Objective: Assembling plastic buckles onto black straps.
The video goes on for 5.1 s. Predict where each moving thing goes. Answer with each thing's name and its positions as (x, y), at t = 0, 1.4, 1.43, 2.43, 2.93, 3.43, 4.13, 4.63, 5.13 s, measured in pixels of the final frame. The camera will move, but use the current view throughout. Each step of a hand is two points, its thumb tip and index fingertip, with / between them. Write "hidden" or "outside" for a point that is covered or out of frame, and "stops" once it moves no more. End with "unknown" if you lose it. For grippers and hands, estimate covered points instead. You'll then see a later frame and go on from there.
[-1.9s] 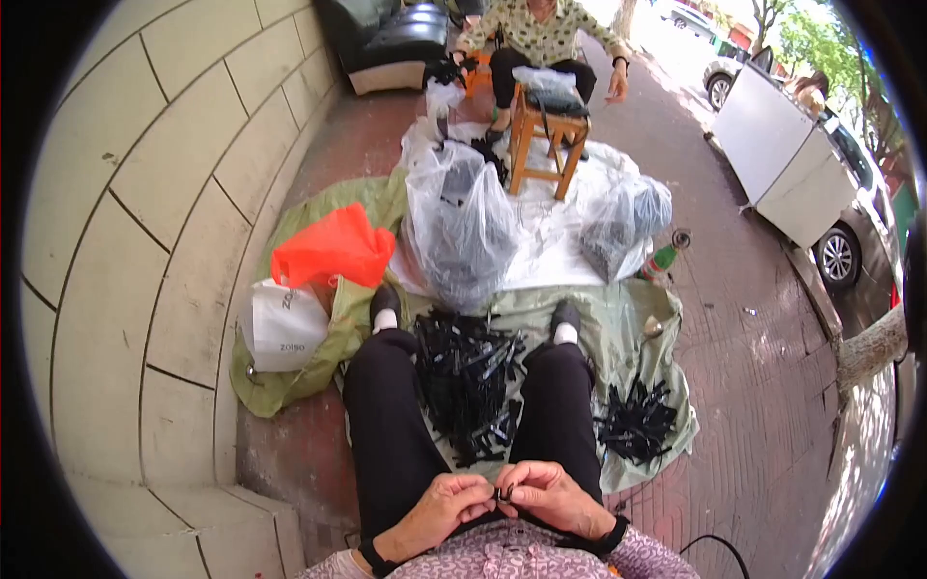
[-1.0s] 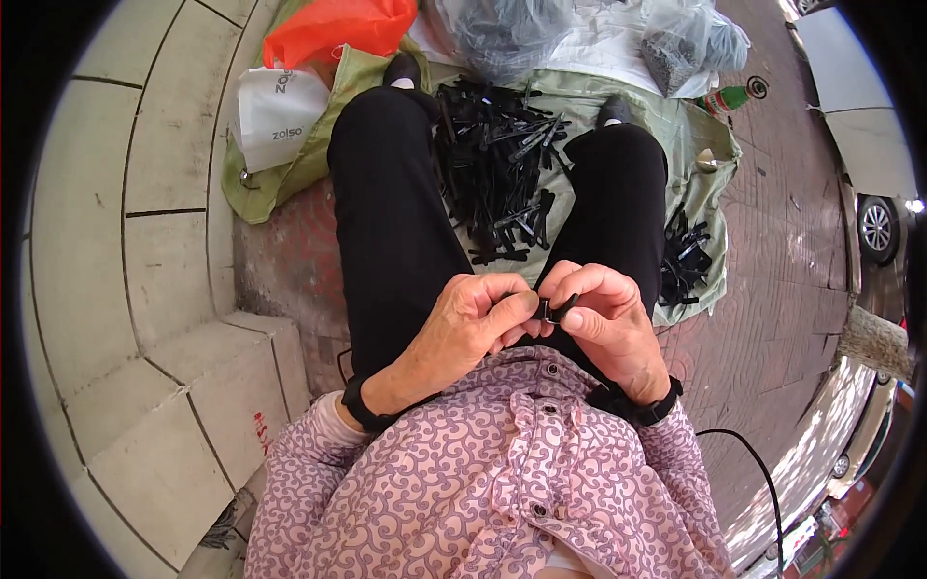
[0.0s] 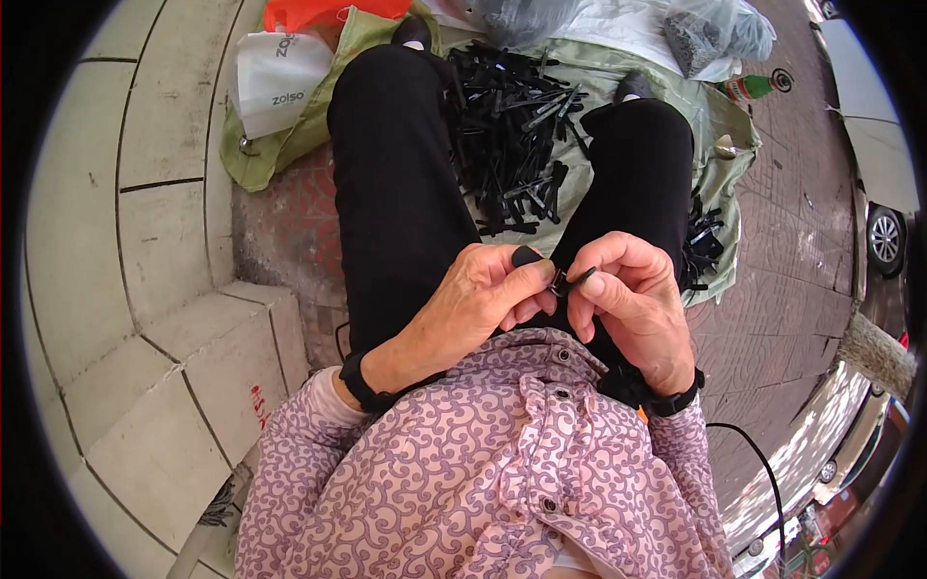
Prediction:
black strap with metal buckle: (559, 281) (551, 257) (551, 256) (562, 232) (543, 234) (547, 232) (545, 271) (572, 247) (566, 268)
left hand: (547, 266)/(541, 302) (526, 235)/(525, 280) (529, 235)/(529, 278) (544, 239)/(543, 270) (531, 272)/(530, 279) (537, 273)/(545, 294) (567, 265)/(544, 293) (567, 226)/(545, 241) (558, 234)/(536, 261)
right hand: (588, 277)/(577, 271) (576, 256)/(581, 251) (581, 253)/(580, 247) (592, 236)/(581, 229) (573, 228)/(555, 225) (569, 220)/(554, 208) (551, 235)/(542, 234) (591, 261)/(578, 259) (573, 277)/(559, 276)

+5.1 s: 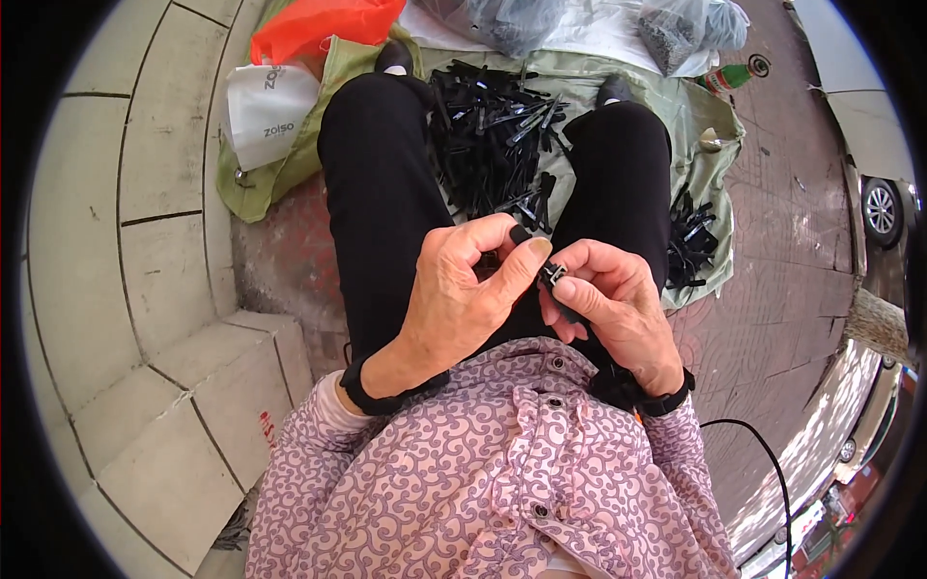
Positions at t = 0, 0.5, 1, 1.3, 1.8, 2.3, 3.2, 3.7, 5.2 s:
black strap with metal buckle: (552, 272) (555, 263) (559, 259) (559, 263) (557, 266) (570, 262) (569, 272) stops
handful of metal buckles: (488, 263) (485, 259) (493, 250) (494, 252) (494, 255) (508, 259) (506, 267) (505, 264) hidden
left hand: (541, 239)/(523, 267) (537, 230)/(521, 266) (544, 226)/(528, 254) (546, 228)/(522, 254) (547, 247)/(530, 262) (557, 245)/(551, 261) (559, 237)/(529, 268) (557, 251)/(539, 273) (556, 245)/(537, 267)
right hand: (560, 279)/(547, 281) (561, 277)/(556, 260) (564, 270)/(563, 241) (566, 272)/(565, 247) (562, 271)/(567, 255) (581, 272)/(580, 246) (577, 279)/(579, 261) (578, 279)/(579, 259) (578, 282)/(578, 270)

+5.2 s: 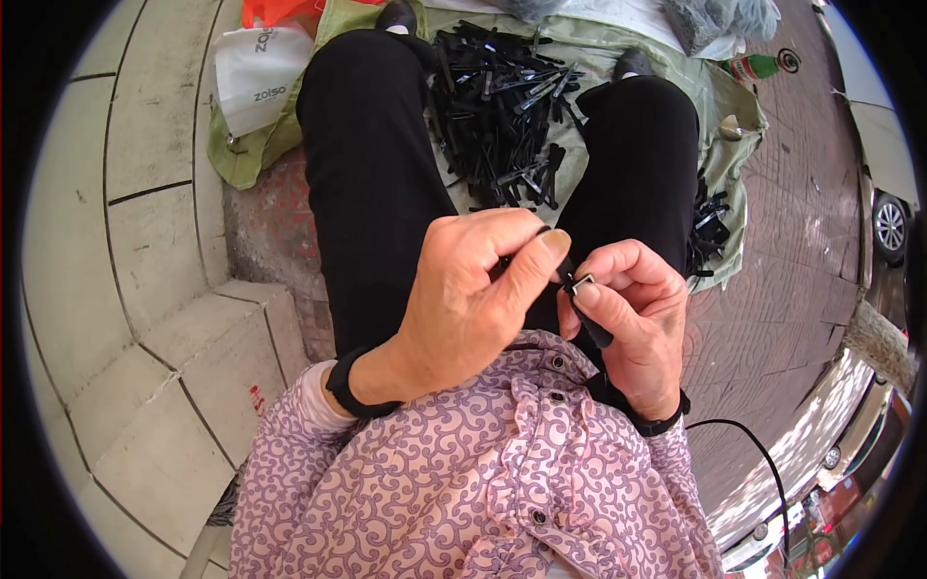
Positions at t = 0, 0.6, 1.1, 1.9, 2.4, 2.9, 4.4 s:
black strap with metal buckle: (575, 284) (577, 285) (553, 278) (519, 265) (523, 265) (519, 268) (556, 266)
left hand: (562, 245)/(537, 268) (562, 244)/(528, 268) (546, 272)/(534, 287) (523, 262)/(492, 283) (540, 270)/(507, 276) (538, 278)/(490, 292) (529, 249)/(524, 263)
right hand: (583, 287)/(584, 272) (578, 287)/(586, 274) (558, 287)/(563, 278) (532, 273)/(523, 259) (542, 264)/(534, 261) (537, 270)/(524, 265) (572, 281)/(560, 243)

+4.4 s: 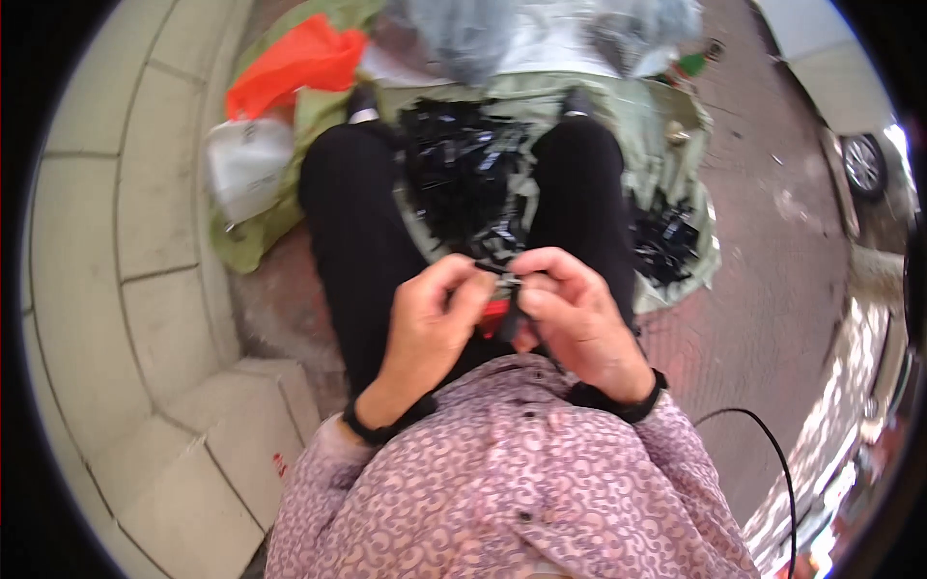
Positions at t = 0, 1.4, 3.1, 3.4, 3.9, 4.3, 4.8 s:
black strap with metal buckle: (508, 287) (487, 340) (509, 274) (504, 280) (508, 295) (507, 296) (505, 285)
left hand: (485, 278)/(485, 291) (451, 324)/(439, 358) (503, 295)/(504, 285) (503, 294)/(499, 291) (492, 313)/(490, 305) (495, 320)/(487, 318) (506, 307)/(498, 304)
right hand: (521, 293)/(507, 267) (520, 351)/(510, 303) (531, 269)/(529, 277) (523, 280)/(531, 285) (519, 308)/(533, 308) (518, 307)/(529, 311) (526, 284)/(515, 280)

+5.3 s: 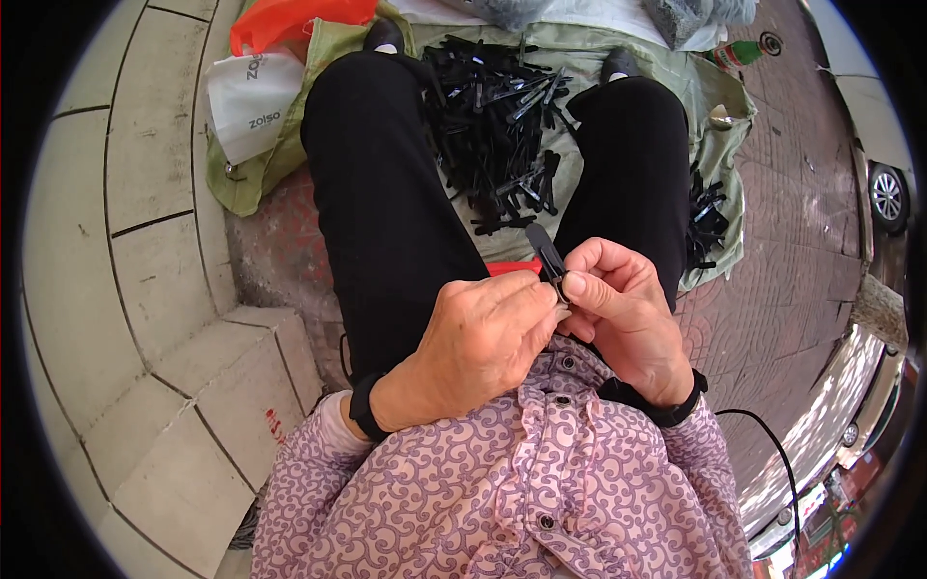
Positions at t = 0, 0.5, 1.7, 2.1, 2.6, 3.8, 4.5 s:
handful of metal buckles: hidden hidden (486, 272) (506, 263) (488, 256) (479, 276) hidden
left hand: (551, 307)/(543, 308) (550, 318)/(542, 315) (488, 262)/(501, 259) (517, 261)/(526, 256) (513, 247)/(523, 258) (476, 251)/(507, 245) (565, 293)/(586, 288)
right hand: (573, 281)/(567, 275) (577, 255)/(562, 253) (596, 215)/(594, 212) (535, 194)/(541, 193) (521, 183)/(530, 189) (575, 194)/(574, 194) (749, 239)/(740, 224)

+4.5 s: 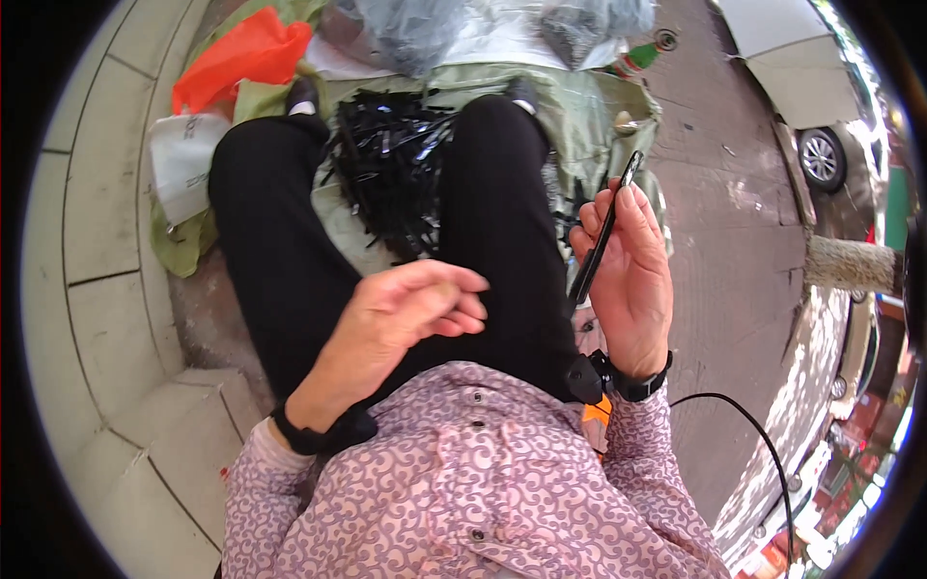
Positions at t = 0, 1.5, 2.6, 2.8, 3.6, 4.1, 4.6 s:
glossy black strap: (605, 232) (488, 275) (470, 268) (461, 291) (447, 304) (457, 345) (469, 389)
handful of metal buckles: hidden (414, 291) (378, 291) (376, 285) (392, 307) (388, 351) hidden
single metal buckle: hidden hidden (429, 282) (428, 278) (447, 305) hidden hidden
left hand: (450, 288)/(476, 284) (410, 274)/(441, 269) (420, 273)/(426, 268) (415, 268)/(423, 257) (433, 311)/(443, 289) (434, 342)/(421, 356) (442, 383)/(427, 405)
right hand: (632, 197)/(619, 186) (487, 274)/(470, 277) (460, 273)/(449, 281) (470, 284)/(460, 290) (453, 301)/(445, 266) (441, 363)/(438, 337) (443, 411)/(442, 379)

